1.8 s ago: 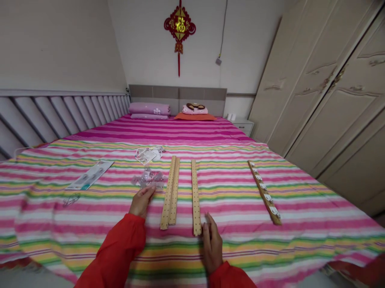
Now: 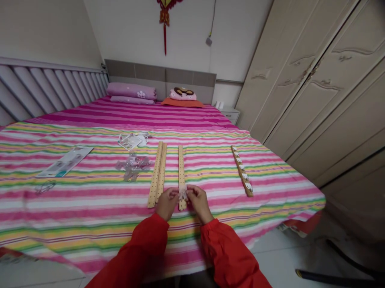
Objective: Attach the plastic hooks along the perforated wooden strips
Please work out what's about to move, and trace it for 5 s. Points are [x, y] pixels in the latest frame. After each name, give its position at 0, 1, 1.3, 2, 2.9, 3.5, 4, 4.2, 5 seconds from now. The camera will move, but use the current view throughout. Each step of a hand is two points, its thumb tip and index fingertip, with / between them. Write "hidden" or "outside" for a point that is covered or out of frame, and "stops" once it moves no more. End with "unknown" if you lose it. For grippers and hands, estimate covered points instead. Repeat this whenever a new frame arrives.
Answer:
clear plastic adhesive hook: hidden hidden hidden hidden hidden [129, 178] [159, 184] [168, 196] [185, 195]
left hand: [183, 194]/[181, 192] [181, 199]/[179, 195] [181, 199]/[180, 196] [188, 189]/[184, 196] [139, 180]/[137, 179] [127, 178]/[124, 178] [155, 185]/[152, 185] [168, 194]/[166, 183] [184, 191]/[182, 190]
right hand: [186, 191]/[185, 187] [185, 194]/[185, 193] [187, 194]/[186, 197] [185, 198]/[182, 208] [188, 201]/[187, 213] [194, 200]/[193, 209] [185, 199]/[184, 203] [181, 201]/[182, 196] [189, 195]/[189, 198]

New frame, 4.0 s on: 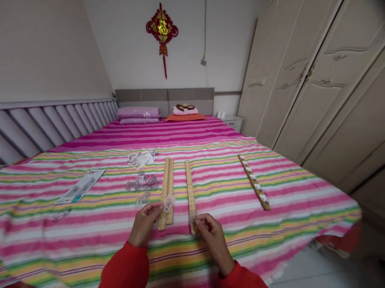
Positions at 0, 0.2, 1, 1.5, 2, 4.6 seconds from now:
clear plastic adhesive hook: [168, 203] [179, 217] [196, 214] [194, 202] [193, 204] [193, 206]
left hand: [165, 205]/[162, 205] [178, 214]/[175, 201] [194, 209]/[192, 208] [194, 199]/[191, 200] [192, 201]/[190, 201] unknown
right hand: [196, 219]/[196, 223] [192, 221]/[193, 215] [200, 214]/[200, 217] [197, 203]/[198, 207] [196, 203]/[199, 209] [196, 207]/[198, 205]

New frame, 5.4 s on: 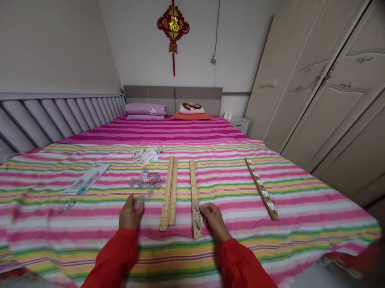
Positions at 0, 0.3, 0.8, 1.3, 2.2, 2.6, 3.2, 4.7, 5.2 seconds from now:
clear plastic adhesive hook: [138, 202] [143, 196] [179, 208] [193, 199] [194, 192] [194, 192] [194, 193] stops
left hand: [143, 203]/[135, 194] [139, 200]/[143, 194] [176, 209]/[180, 200] [190, 199]/[192, 194] [195, 193]/[192, 192] [194, 194]/[191, 193] [196, 195]/[189, 192] [182, 195]/[182, 188] [152, 198]/[147, 192]
right hand: [200, 206]/[203, 210] [201, 206]/[203, 210] [205, 204]/[205, 210] [197, 198]/[197, 199] [197, 192]/[197, 193] [197, 193]/[198, 193] [198, 194]/[198, 193] [198, 194]/[196, 189] [199, 194]/[197, 192]

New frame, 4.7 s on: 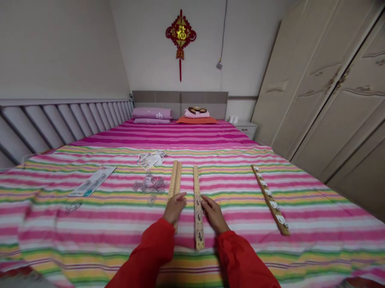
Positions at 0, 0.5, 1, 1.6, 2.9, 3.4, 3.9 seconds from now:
clear plastic adhesive hook: [152, 200] [151, 201] [162, 193] [199, 196] [198, 188] stops
left hand: [185, 201]/[185, 193] [155, 202]/[151, 196] [161, 197]/[160, 190] [197, 198]/[198, 194] [199, 187]/[196, 187] stops
right hand: [202, 201]/[200, 195] [203, 201]/[201, 199] [204, 200]/[202, 198] [208, 197]/[203, 198] [201, 189]/[201, 190] [201, 189]/[202, 190] [200, 189]/[199, 185]

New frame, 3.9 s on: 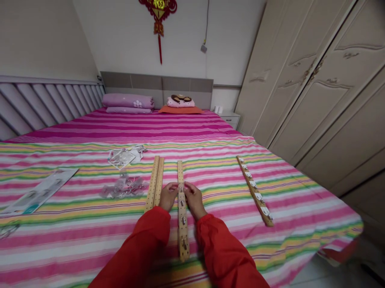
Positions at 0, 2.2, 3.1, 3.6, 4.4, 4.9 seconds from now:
perforated wooden strip: [182, 206] [183, 232] [183, 228] stops
clear plastic adhesive hook: [181, 188] [183, 213] stops
clear plastic adhesive hook: hidden hidden [123, 191] [143, 196] [181, 206] [182, 202]
left hand: [181, 187]/[179, 185] [157, 201]/[160, 197] [127, 191]/[128, 193] unknown
right hand: [184, 188]/[183, 183] [185, 209]/[182, 214] [189, 204]/[188, 211] [189, 204]/[188, 203] [186, 203]/[185, 205] [186, 206]/[184, 204]

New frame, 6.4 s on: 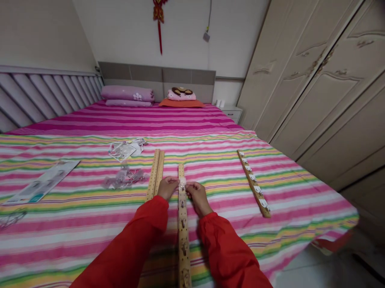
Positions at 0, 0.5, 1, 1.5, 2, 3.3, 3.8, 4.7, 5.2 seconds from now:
clear plastic adhesive hook: hidden hidden hidden hidden hidden [134, 175] [146, 173] [182, 173] [182, 174]
left hand: [183, 181]/[178, 180] [183, 182]/[179, 182] [181, 183]/[177, 181] [181, 185]/[182, 180] [181, 185]/[181, 180] [134, 173]/[133, 175] [144, 170]/[143, 170] [183, 171]/[179, 173] [182, 172]/[179, 173]
right hand: [186, 185]/[186, 186] [186, 186]/[186, 186] [185, 186]/[185, 185] [186, 187]/[180, 180] [185, 188]/[179, 182] [187, 183]/[186, 181] [189, 182]/[187, 180] [189, 177]/[188, 177] [186, 175]/[185, 174]

